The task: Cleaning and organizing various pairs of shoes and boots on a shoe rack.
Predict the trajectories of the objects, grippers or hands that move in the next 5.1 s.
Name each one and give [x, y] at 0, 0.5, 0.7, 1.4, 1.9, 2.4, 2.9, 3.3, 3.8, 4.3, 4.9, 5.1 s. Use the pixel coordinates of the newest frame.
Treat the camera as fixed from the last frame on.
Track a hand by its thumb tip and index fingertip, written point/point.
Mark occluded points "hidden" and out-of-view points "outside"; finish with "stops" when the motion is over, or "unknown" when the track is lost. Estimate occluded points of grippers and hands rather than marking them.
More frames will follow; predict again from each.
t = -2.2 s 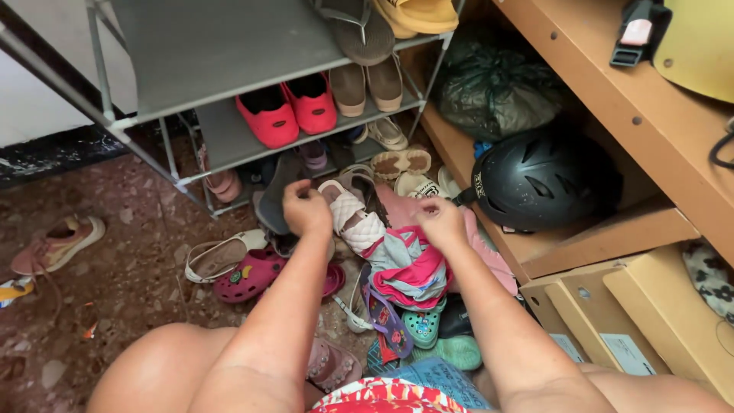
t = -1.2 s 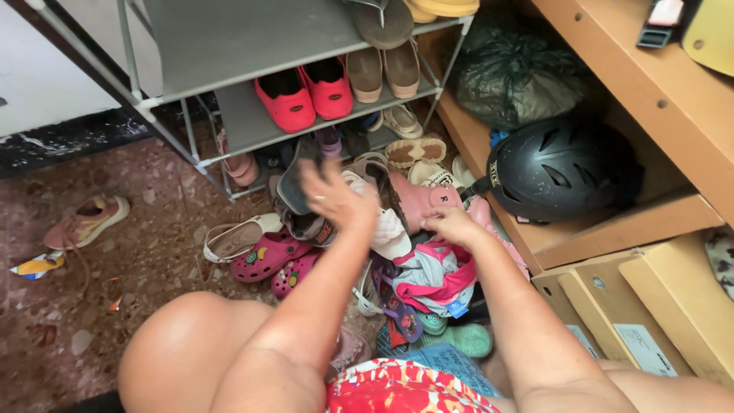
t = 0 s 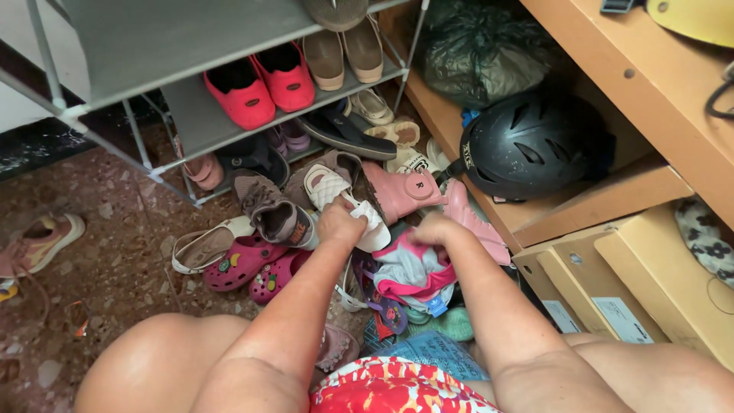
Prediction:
pink lace-up boot: [401, 192] [392, 189] [399, 172] [374, 207] [377, 199] [373, 204] [350, 174] [299, 117] [288, 94] [373, 140] [367, 185] [387, 199]
pink lace-up boot: [473, 224] [473, 224] [473, 224] [473, 224] [474, 230] [463, 232] [458, 223] [437, 184] [315, 152] [320, 173] stops
grey and pink cloth: [413, 272] [413, 272] [413, 272] [413, 272] [413, 272] [413, 272] [413, 272] [413, 272] [413, 272] [404, 263] [453, 188] [479, 142]
left hand: [362, 220]/[347, 207] [342, 199]/[336, 196] [367, 181]/[345, 179] [389, 202]/[360, 181] [392, 217]/[369, 187] [382, 207]/[358, 185] [361, 171]/[325, 160] [335, 133]/[286, 120] [303, 106]/[269, 80] [330, 136]/[343, 102] [378, 153]/[371, 119] [408, 149]/[399, 109]
right hand: [409, 242]/[422, 244] [407, 191]/[409, 197] [409, 165]/[414, 166] [390, 215]/[402, 201] [476, 238]/[497, 245] [457, 225]/[476, 228] [442, 209]/[455, 214] [451, 155]/[461, 167] [329, 204]/[321, 196] [394, 204]/[399, 198] [445, 147]/[434, 125] [415, 132]/[421, 109]

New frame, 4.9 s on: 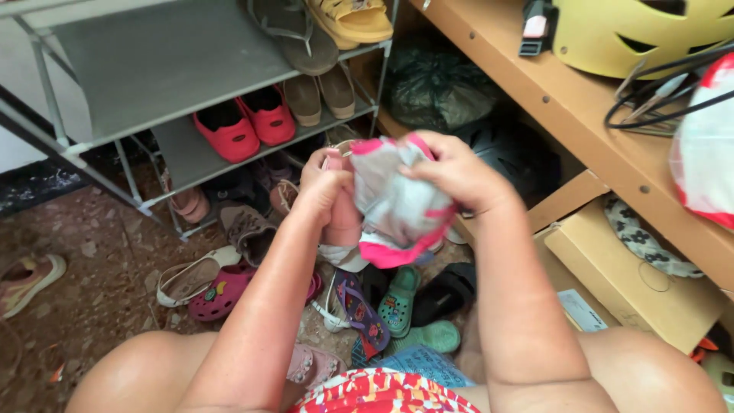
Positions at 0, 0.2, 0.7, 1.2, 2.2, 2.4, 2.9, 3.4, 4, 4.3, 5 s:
pink lace-up boot: [342, 206] [358, 217] [359, 209] [359, 208] [365, 188] [350, 182] [319, 161] [343, 176] [340, 154] [360, 196] [378, 216]
grey and pink cloth: [398, 201] [409, 165] [388, 152] [383, 158] [417, 184] [388, 140] [399, 160] [374, 193] [387, 176] [430, 139] [391, 135]
left hand: [350, 179]/[343, 151] [374, 174]/[366, 142] [367, 177]/[356, 146] [368, 177]/[356, 144] [337, 142]/[348, 151] [312, 127]/[317, 125] [307, 113]/[275, 94] [369, 144]/[334, 117] [301, 133]/[351, 132] [350, 156]/[388, 169] [370, 170]/[406, 194]
right hand: [401, 171]/[393, 154] [375, 160]/[379, 141] [380, 150]/[390, 135] [383, 149]/[392, 138] [414, 161]/[410, 135] [408, 110]/[405, 111] [413, 118]/[417, 133] [351, 206]/[359, 172] [376, 172]/[378, 164] [451, 115]/[421, 119] [412, 145]/[401, 142]

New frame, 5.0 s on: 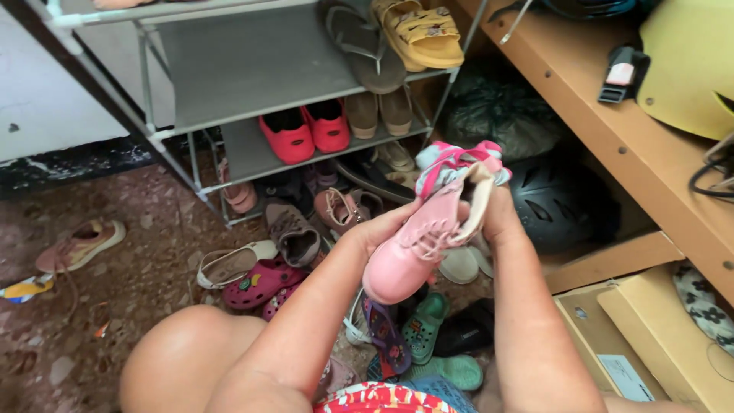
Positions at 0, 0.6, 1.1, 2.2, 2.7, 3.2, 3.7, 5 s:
pink lace-up boot: [424, 239] [430, 183] [441, 193] [380, 183] [391, 194] [371, 185] [373, 181] [358, 178]
grey and pink cloth: [456, 164] [506, 158] [510, 166] [464, 198] [437, 167] [409, 174] [404, 157] [410, 190]
left hand: [424, 192]/[456, 222] [416, 209]/[398, 167] [426, 209]/[422, 174] [369, 195]/[354, 174] [386, 206]/[373, 179] [379, 211]/[369, 182] [378, 190]/[371, 168] [328, 149]/[370, 158]
right hand: [469, 172]/[457, 167] [507, 151]/[525, 128] [501, 159]/[521, 147] [468, 163]/[481, 150] [430, 161]/[438, 151] [396, 178]/[404, 156] [406, 164]/[422, 146] [414, 166]/[426, 159]

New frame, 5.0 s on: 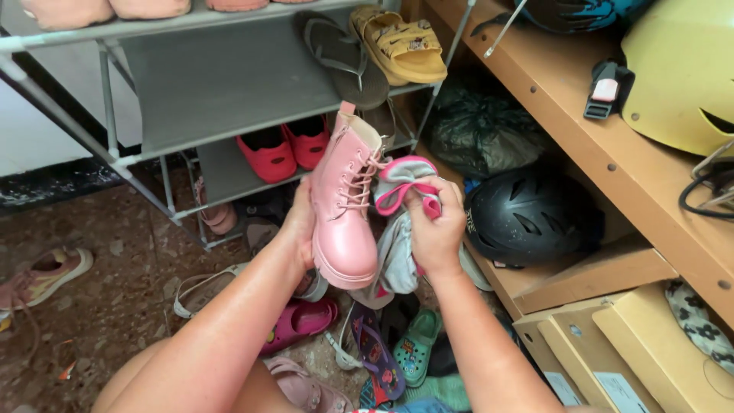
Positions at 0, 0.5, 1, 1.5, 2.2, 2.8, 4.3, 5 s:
pink lace-up boot: [344, 201] [361, 234] [383, 263] [354, 231] [345, 232] [362, 227] [379, 223] [327, 208]
grey and pink cloth: [401, 218] [420, 217] [426, 246] [397, 261] [398, 255] [395, 266] [419, 261] [426, 291]
left hand: [310, 170]/[356, 178] [357, 186]/[392, 218] [359, 189]/[407, 220] [377, 219]/[365, 185] [362, 230]/[350, 188] [363, 233]/[366, 191] [359, 205]/[378, 198] [318, 159]/[329, 175]
right hand: [404, 192]/[417, 184] [432, 196]/[433, 183] [409, 186]/[407, 181] [378, 218]/[373, 205] [390, 207]/[383, 198] [369, 218]/[375, 205] [411, 207]/[394, 193] [401, 239]/[396, 225]

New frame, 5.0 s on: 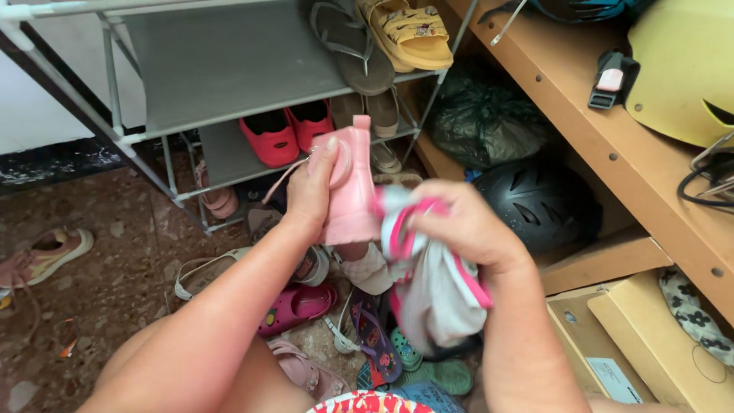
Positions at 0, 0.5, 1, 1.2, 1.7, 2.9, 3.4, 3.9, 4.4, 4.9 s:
pink lace-up boot: [346, 186] [368, 177] [463, 206] [427, 212] [427, 219] stops
pink lace-up boot: [351, 249] [349, 237] [348, 230] [350, 228] [363, 224] [373, 230] [359, 229] [345, 200] [336, 170] [360, 208]
grey and pink cloth: [434, 275] [405, 238] [481, 258] [424, 261] [461, 290] [423, 243] [407, 253] [386, 233] [398, 207] [431, 231]
left hand: [331, 143]/[340, 160] [363, 145]/[341, 138] [356, 196]/[318, 189] [354, 214]/[319, 193] [347, 183]/[345, 198] [348, 161]/[348, 193] [322, 140]/[325, 188] [288, 133]/[308, 166] [289, 116]/[297, 120] [332, 153]/[314, 177]
right hand: [411, 225]/[406, 211] [390, 211]/[400, 166] [454, 205]/[470, 198] [416, 229]/[437, 224] [445, 238]/[443, 238] [431, 186]/[440, 178] [415, 189]/[417, 180] [361, 231]/[360, 217] [414, 179]/[423, 168] [451, 177]/[454, 168]

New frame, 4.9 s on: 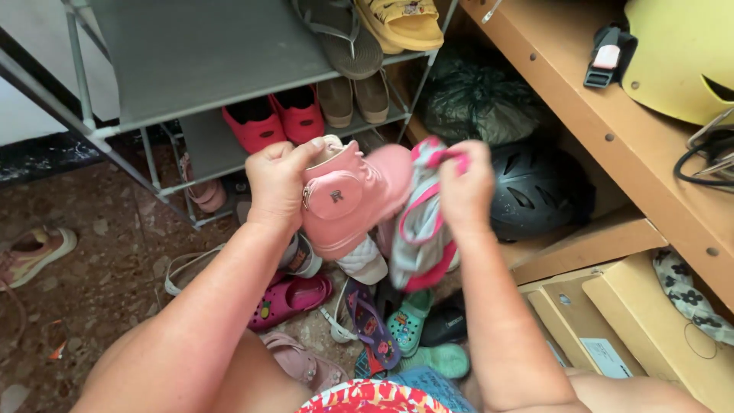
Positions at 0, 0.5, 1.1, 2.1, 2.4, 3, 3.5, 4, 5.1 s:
pink lace-up boot: [350, 197] [347, 227] [353, 175] [310, 127] [345, 154] [350, 195] [352, 206] [370, 190] [371, 183]
grey and pink cloth: [424, 218] [407, 222] [408, 276] [391, 183] [375, 242] [431, 153] [440, 158] [444, 209] [397, 213]
left hand: [318, 142]/[300, 167] [352, 162]/[321, 186] [277, 97]/[271, 114] [274, 125]/[283, 132] [290, 142]/[324, 141] [343, 148]/[371, 164] [352, 153]/[383, 157] [347, 152]/[368, 154] [376, 201]/[354, 148]
right hand: [442, 161]/[446, 152] [416, 176]/[418, 170] [416, 187]/[392, 181] [415, 147]/[378, 151] [380, 186]/[377, 193] [435, 130]/[444, 101] [435, 155]/[439, 134] [454, 175]/[448, 157] [424, 184]/[421, 166]

